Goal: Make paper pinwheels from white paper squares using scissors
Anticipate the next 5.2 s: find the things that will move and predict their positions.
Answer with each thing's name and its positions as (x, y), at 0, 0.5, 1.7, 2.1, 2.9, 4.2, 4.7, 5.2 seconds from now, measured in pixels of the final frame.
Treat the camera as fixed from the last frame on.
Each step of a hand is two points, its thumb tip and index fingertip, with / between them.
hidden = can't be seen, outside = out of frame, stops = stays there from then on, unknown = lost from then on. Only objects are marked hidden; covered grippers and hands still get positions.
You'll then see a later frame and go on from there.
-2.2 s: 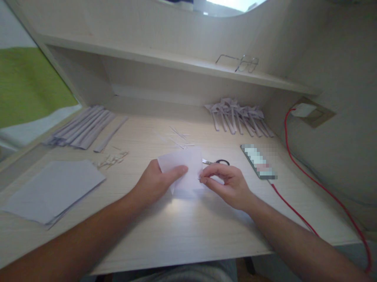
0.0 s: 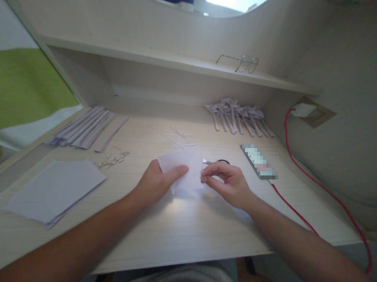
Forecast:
right hand: (203, 178)/(203, 177) (202, 180)/(206, 177) (205, 178)/(205, 176) (205, 178)/(206, 176) (206, 173)/(211, 168) (204, 182)/(202, 181) (204, 179)/(203, 178) (203, 179)/(203, 179)

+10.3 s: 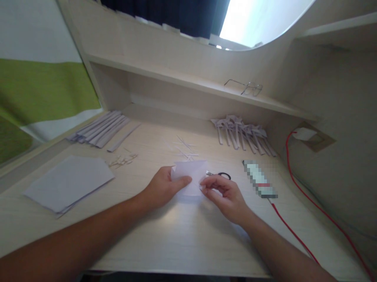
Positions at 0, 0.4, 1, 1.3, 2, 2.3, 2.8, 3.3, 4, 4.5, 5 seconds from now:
white paper square: (190, 179) (189, 180) (189, 180) (189, 180) (188, 179) (189, 179) (190, 179) (189, 179) (189, 179) (185, 172) (184, 170)
left hand: (193, 179)/(192, 181) (193, 180)/(192, 182) (192, 179)/(191, 180) (193, 179)/(192, 179) (193, 179)/(191, 180) (193, 179)/(192, 180) (193, 178)/(192, 181) (194, 179)/(192, 182) (193, 178)/(191, 183) (188, 169)/(184, 176) (187, 169)/(184, 176)
right hand: (204, 190)/(201, 187) (203, 190)/(202, 189) (204, 191)/(203, 192) (204, 191)/(203, 192) (204, 190)/(203, 191) (204, 190)/(203, 190) (203, 191)/(204, 190) (203, 188)/(206, 187) (201, 189)/(208, 188) (224, 182)/(222, 179) (225, 178)/(224, 180)

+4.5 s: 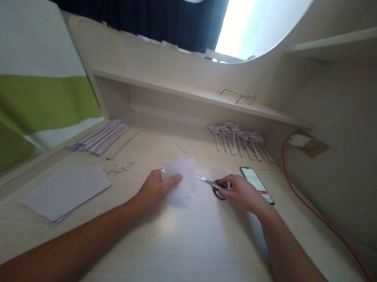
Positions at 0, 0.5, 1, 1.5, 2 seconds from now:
white paper square: (180, 179) (179, 177) (185, 193) (186, 185) (185, 184)
left hand: (183, 176)/(180, 183) (182, 176)/(179, 183) (187, 192)/(185, 197) (186, 180)/(185, 174) (186, 185)/(187, 186)
right hand: (220, 189)/(218, 185) (222, 185)/(221, 187) (216, 180)/(217, 179) (202, 191)/(202, 189) (200, 199)/(195, 194)

